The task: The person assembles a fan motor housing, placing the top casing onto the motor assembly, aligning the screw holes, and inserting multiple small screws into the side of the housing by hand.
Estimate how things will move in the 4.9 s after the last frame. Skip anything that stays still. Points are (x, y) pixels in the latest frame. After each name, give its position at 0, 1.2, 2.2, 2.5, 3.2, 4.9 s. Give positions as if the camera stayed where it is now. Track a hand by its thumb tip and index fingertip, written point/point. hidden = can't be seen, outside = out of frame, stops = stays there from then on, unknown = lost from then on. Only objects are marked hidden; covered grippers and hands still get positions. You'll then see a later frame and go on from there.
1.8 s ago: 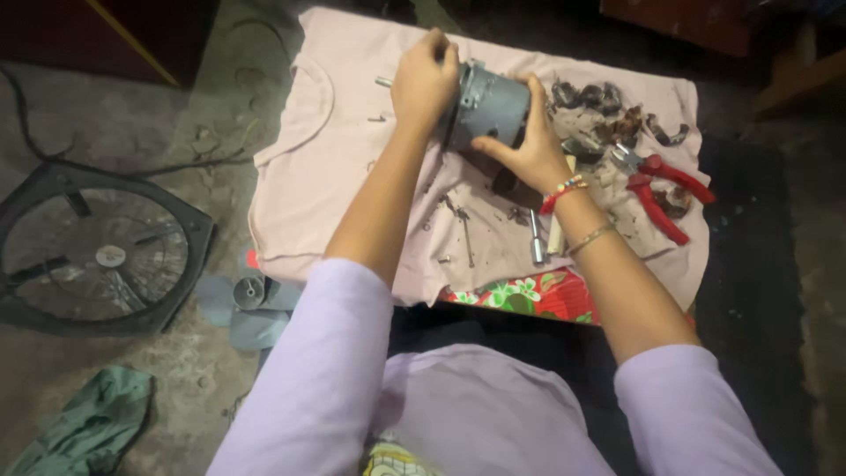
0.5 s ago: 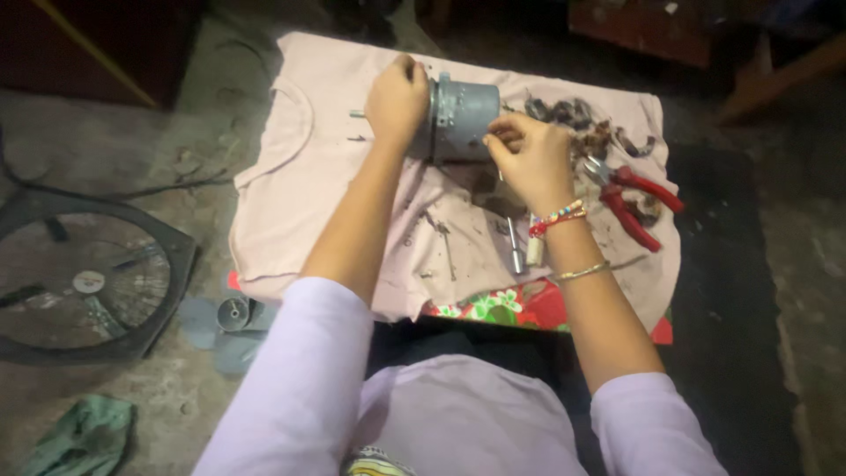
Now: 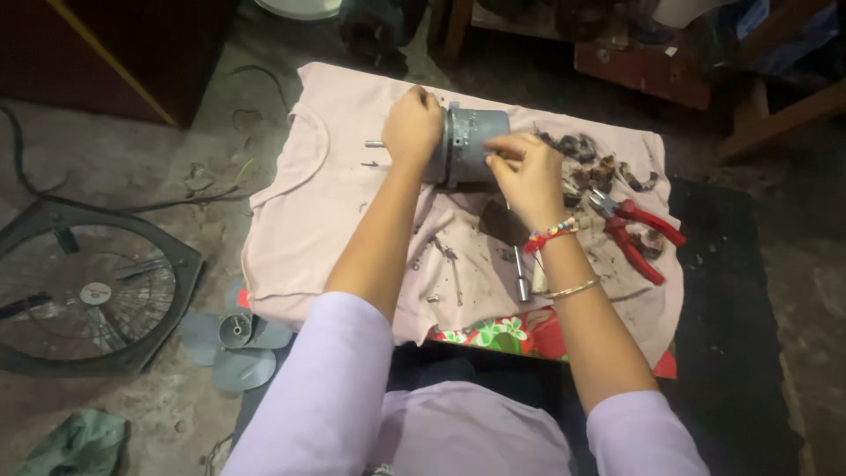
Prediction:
grey cylindrical fan motor with shaft: (463, 145) (449, 153) (495, 141) (499, 141) (512, 133) (457, 128)
left hand: (429, 94)/(428, 100) (442, 98)/(437, 107) (473, 135)/(465, 128) (492, 125)/(491, 117) (533, 114)/(512, 77) (476, 90)/(444, 95)
right hand: (490, 159)/(487, 143) (467, 142)/(455, 137) (549, 149)/(544, 134) (551, 148)/(554, 139) (575, 189)/(569, 172) (458, 159)/(479, 150)

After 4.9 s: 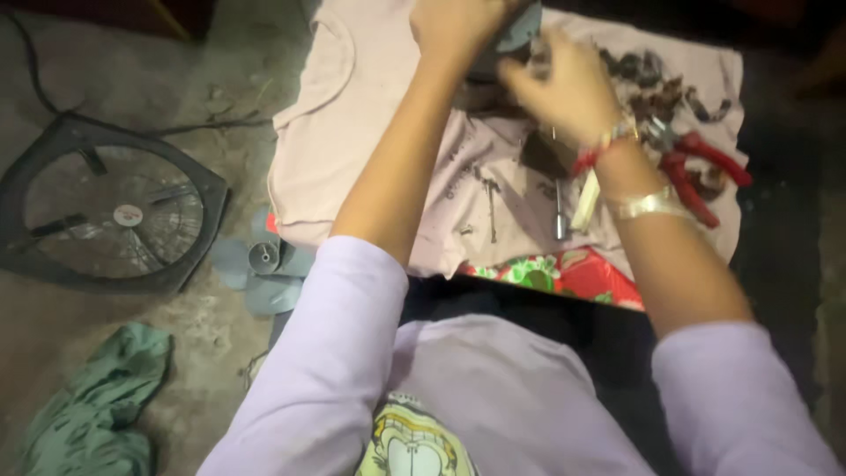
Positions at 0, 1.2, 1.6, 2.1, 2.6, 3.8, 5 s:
grey cylindrical fan motor with shaft: (500, 42) (497, 34) (496, 38) (500, 30) (496, 31) (489, 33) (487, 27)
long thin metal screw: (492, 217) (609, 54) (587, 21) outside (546, 0) (531, 11) (519, 1)
left hand: outside/(486, 0) outside outside outside outside outside outside
right hand: (500, 78)/(524, 69) (629, 60)/(617, 44) (608, 25)/(601, 12) outside outside (530, 13)/outside (522, 9)/(524, 4)

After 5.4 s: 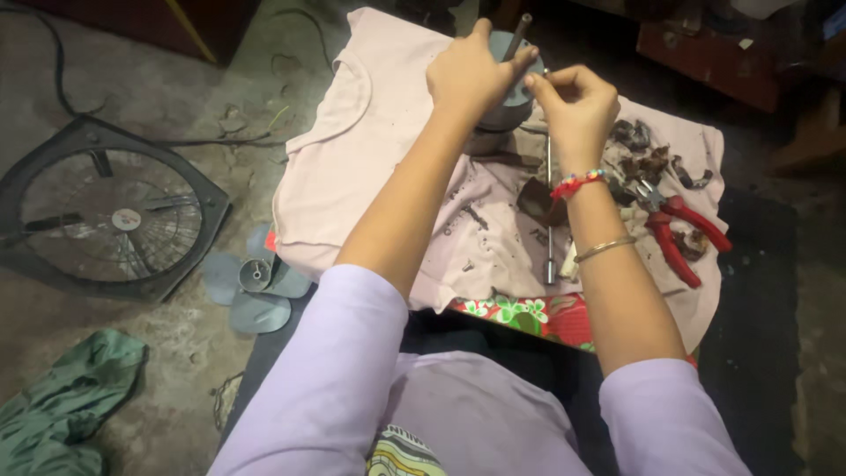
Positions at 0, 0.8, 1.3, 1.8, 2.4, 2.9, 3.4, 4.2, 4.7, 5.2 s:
thin metal screw: hidden hidden hidden hidden hidden (543, 98) (542, 99) (541, 100) (530, 97) (525, 100)
right hand: (531, 77)/(543, 86) (542, 77)/(546, 67) (577, 48)/(572, 39) (521, 191)/(516, 178) (487, 268)/(482, 255) (555, 99)/(552, 84) (542, 103)/(535, 90) (548, 105)/(547, 92) (544, 106)/(533, 97) (538, 106)/(533, 90)

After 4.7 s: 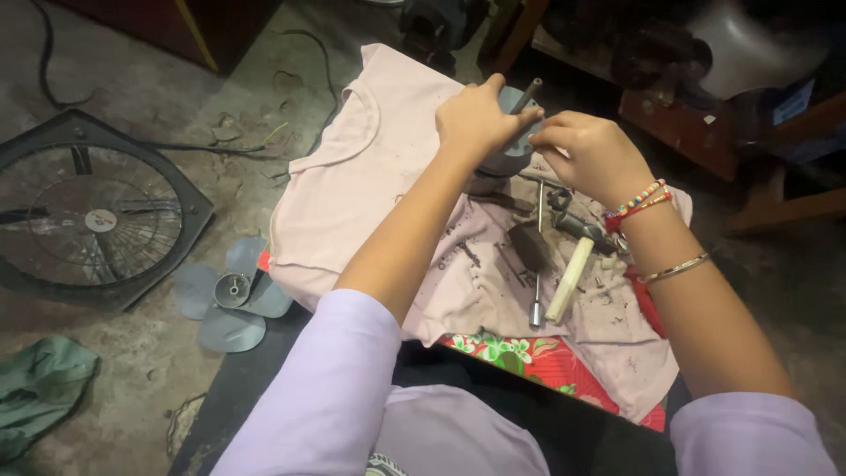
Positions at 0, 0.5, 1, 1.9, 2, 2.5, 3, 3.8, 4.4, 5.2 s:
grey cylindrical fan motor with shaft: (506, 134) (504, 134) (504, 134) (498, 135) (495, 131) (490, 141) (493, 143) (499, 137) stops
small metal screw: hidden hidden hidden hidden hidden hidden hidden hidden (587, 274) (528, 180)
left hand: (540, 115)/(498, 94) (538, 116)/(497, 90) (538, 115)/(495, 91) (533, 109)/(491, 95) (528, 109)/(487, 96) (522, 111)/(483, 103) (532, 113)/(482, 100) (535, 112)/(498, 86) (538, 110)/(498, 90) (536, 117)/(493, 99)
right hand: (544, 151)/(534, 142) (538, 151)/(534, 136) (526, 146)/(537, 140) (534, 181)/(534, 169) (524, 218)/(519, 206) (580, 265)/(579, 251) (591, 244)/(583, 227) (598, 290)/(605, 276) (588, 278)/(593, 271) (545, 194)/(546, 181)

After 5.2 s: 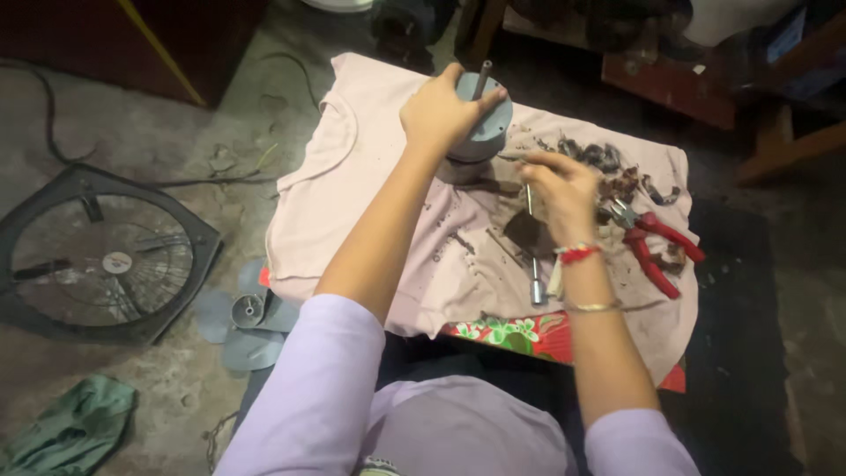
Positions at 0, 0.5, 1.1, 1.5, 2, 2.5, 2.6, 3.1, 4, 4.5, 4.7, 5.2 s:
small metal screw: (512, 157) (504, 154) (493, 164) (485, 166) (474, 169) (463, 171) (464, 173) hidden hidden hidden hidden hidden
right hand: (531, 168)/(530, 156) (511, 164)/(516, 152) (496, 175)/(501, 162) (486, 181)/(492, 169) (457, 179)/(461, 171) (466, 180)/(470, 174) (470, 181)/(472, 175) (472, 182)/(471, 174) (468, 175)/(456, 187) (473, 176)/(457, 175) (473, 178)/(461, 175) (469, 180)/(465, 176)

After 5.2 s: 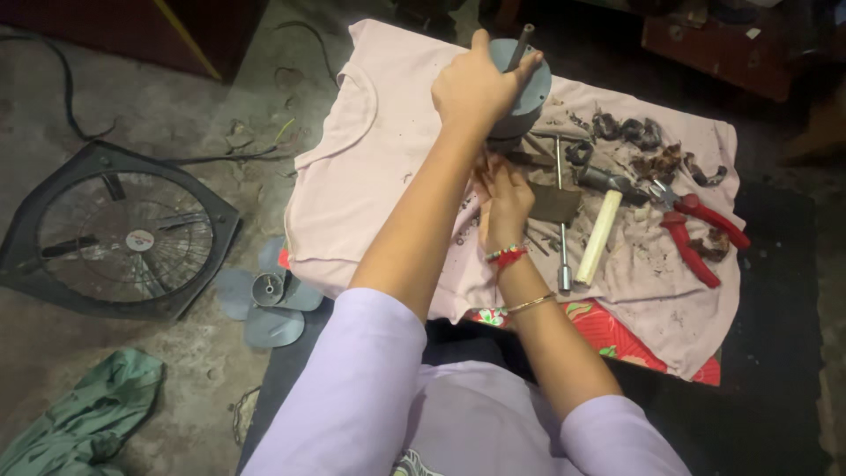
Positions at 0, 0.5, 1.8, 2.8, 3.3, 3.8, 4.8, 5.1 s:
left hand: (541, 57)/(487, 52) (543, 58)/(484, 53) (546, 63)/(478, 54) (540, 63)/(475, 46) (541, 65)/outside (539, 67)/(523, 20) (537, 70)/(529, 15) (540, 68)/(530, 18)
right hand: (498, 163)/(493, 158) (488, 162)/(483, 154) (505, 152)/(495, 161) (535, 146)/(534, 135) (534, 152)/(539, 136) (534, 147)/(543, 133) (530, 142)/(535, 134) (535, 141)/(534, 135)

